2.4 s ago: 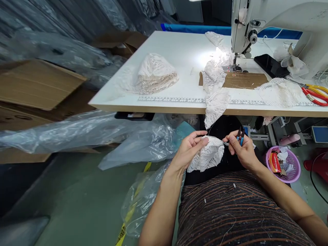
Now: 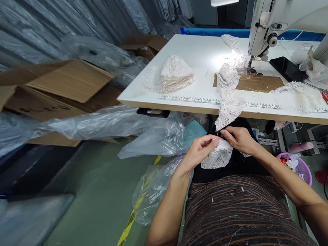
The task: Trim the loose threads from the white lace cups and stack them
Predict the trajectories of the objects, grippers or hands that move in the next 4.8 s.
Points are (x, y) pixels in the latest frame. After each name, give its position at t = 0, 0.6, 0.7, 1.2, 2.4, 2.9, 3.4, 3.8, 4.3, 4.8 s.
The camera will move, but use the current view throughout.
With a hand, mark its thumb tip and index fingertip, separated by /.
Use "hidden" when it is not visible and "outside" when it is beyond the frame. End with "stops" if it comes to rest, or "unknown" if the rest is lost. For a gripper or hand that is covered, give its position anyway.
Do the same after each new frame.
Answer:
left hand: (223, 141)/(224, 142) (223, 141)/(223, 144) (223, 141)/(224, 144) (226, 142)/(229, 143) (217, 151)/(217, 142) (220, 155)/(216, 155) (221, 152)/(220, 153) (218, 150)/(212, 151) (218, 149)/(212, 136) (211, 139)/(210, 133)
right hand: (220, 131)/(223, 138) (221, 135)/(225, 143) (228, 128)/(229, 135) (232, 132)/(231, 123) (236, 136)/(229, 137) (222, 156)/(224, 160) (224, 155)/(224, 158) (221, 149)/(226, 151) (222, 147)/(226, 145) (228, 143)/(230, 141)

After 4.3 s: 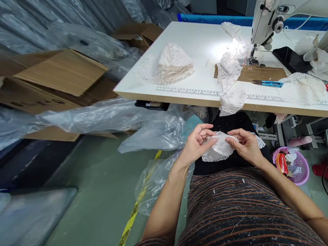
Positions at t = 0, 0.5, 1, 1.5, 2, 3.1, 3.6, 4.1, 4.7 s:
blue thread snips: (269, 83) (269, 83) (269, 83) (265, 84) (287, 80) hidden hidden (234, 130) (231, 142)
white lace cup: (233, 100) (233, 100) (233, 100) (237, 121) (211, 145) (219, 148) stops
chain of white lace cups: (230, 66) (230, 66) (230, 66) (230, 73) (230, 81) stops
left hand: (220, 141)/(213, 129) (212, 132)/(210, 126) (213, 112)/(216, 114) (226, 132)/(220, 137) (209, 150)/(208, 152) (224, 141)/(224, 140) (223, 139)/(223, 140) (226, 144)/(226, 142) (225, 141)/(226, 145)
right hand: (224, 139)/(227, 137) (229, 137)/(231, 134) (239, 129)/(235, 129) (271, 87)/(266, 85) (271, 94)/(267, 95) (229, 132)/(228, 140) (224, 128)/(225, 140) (221, 134)/(224, 139) (233, 134)/(230, 149)

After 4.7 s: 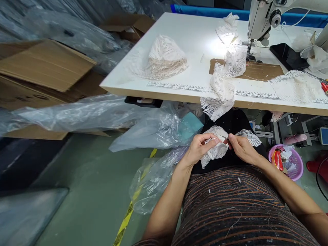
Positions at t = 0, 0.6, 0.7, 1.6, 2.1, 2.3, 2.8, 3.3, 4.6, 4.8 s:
blue thread snips: (227, 141) (234, 122) (231, 119) (243, 141) (244, 139) (231, 130) (247, 111) (265, 89) (274, 86) (274, 86)
white lace cup: (214, 146) (213, 145) (212, 144) (211, 145) (222, 147) (218, 146) (217, 143) (217, 144) (217, 144) (224, 169)
chain of white lace cups: (226, 78) (226, 78) (226, 78) (235, 87) (237, 77) stops
left hand: (220, 140)/(221, 143) (217, 133)/(217, 137) (215, 129)/(214, 133) (217, 132)/(218, 130) (230, 134)/(227, 137) (227, 133)/(226, 134) (225, 132)/(224, 135) (226, 133)/(225, 136) (221, 151)/(220, 149) (224, 160)/(221, 161)
right hand: (228, 132)/(225, 147) (222, 120)/(223, 123) (219, 116)/(222, 121) (229, 138)/(228, 141) (232, 136)/(229, 141) (234, 126)/(232, 141) (229, 129)/(231, 140) (265, 91)/(258, 96) (233, 129)/(228, 134) (231, 136)/(222, 140)

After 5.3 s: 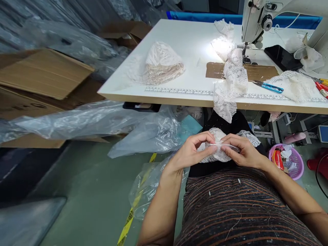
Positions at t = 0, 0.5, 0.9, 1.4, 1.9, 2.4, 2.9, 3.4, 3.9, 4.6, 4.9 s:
white lace cup: (217, 146) (216, 144) (215, 145) (216, 145) (216, 145) (217, 145) (247, 162) (249, 157) (247, 154) (253, 148) (248, 145)
left hand: (219, 147)/(215, 148) (216, 144)/(211, 145) (216, 140)/(208, 130) (217, 141)/(212, 139) (215, 138)/(207, 130) (215, 139)/(215, 136) (242, 153)/(244, 156) (244, 149)/(245, 151) (246, 144)/(245, 144) (254, 149)/(252, 147) (245, 144)/(240, 145)
right hand: (221, 149)/(217, 151) (220, 141)/(223, 144) (220, 140)/(224, 141) (223, 139)/(227, 140) (223, 142)/(226, 141) (224, 141)/(227, 141) (253, 161)/(255, 162) (249, 135)/(249, 136) (251, 134)/(252, 136) (254, 135)/(249, 131) (252, 142)/(246, 131)

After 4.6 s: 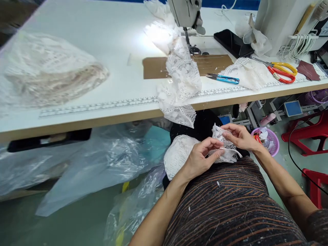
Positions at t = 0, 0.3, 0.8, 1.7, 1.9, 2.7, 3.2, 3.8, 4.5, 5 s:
white lace cup: (223, 149) (216, 149) (210, 149) (205, 144) (205, 143) (200, 147) (188, 156) (181, 155) (179, 158) (177, 158)
left hand: (224, 150)/(223, 147) (212, 149)/(208, 151) (205, 140)/(204, 142) (197, 139)/(193, 140) (197, 140)/(191, 140) (197, 148)/(194, 134) (173, 163)/(172, 168) (172, 160)/(178, 163) (155, 165)/(155, 154) (200, 141)/(204, 138)
right hand: (221, 135)/(217, 131) (217, 146)/(212, 134) (207, 155)/(206, 143) (206, 139)/(212, 142) (205, 138)/(213, 140) (200, 142)/(201, 142) (183, 147)/(191, 145) (180, 147)/(187, 142) (184, 146)/(187, 140) (221, 122)/(216, 124)

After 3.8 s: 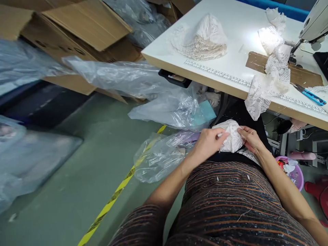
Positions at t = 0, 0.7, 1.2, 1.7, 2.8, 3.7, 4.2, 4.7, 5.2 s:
white lace cup: (229, 135) (226, 136) (228, 135) (232, 145) stops
small white lace piece: (249, 155) (249, 155) (249, 155) (255, 154) (275, 139) (266, 157) hidden hidden hidden
white lace panel: (321, 94) (321, 94) (321, 94) (321, 94) outside (268, 147) (268, 143) (270, 147) (267, 144)
left hand: (227, 134)/(227, 139) (217, 130)/(219, 122) (253, 134)/(255, 133) (254, 144)/(252, 145) (285, 137)/(274, 135) (274, 143)/(272, 142) (277, 143)/(269, 142) (278, 142)/(266, 130) (270, 138)/(265, 125)
right hand: (235, 129)/(236, 128) (236, 129)/(237, 127) (283, 130)/(275, 129) outside outside (274, 137)/(276, 143) (280, 146)/(277, 149) (282, 146)/(283, 142) (280, 145)/(275, 139)

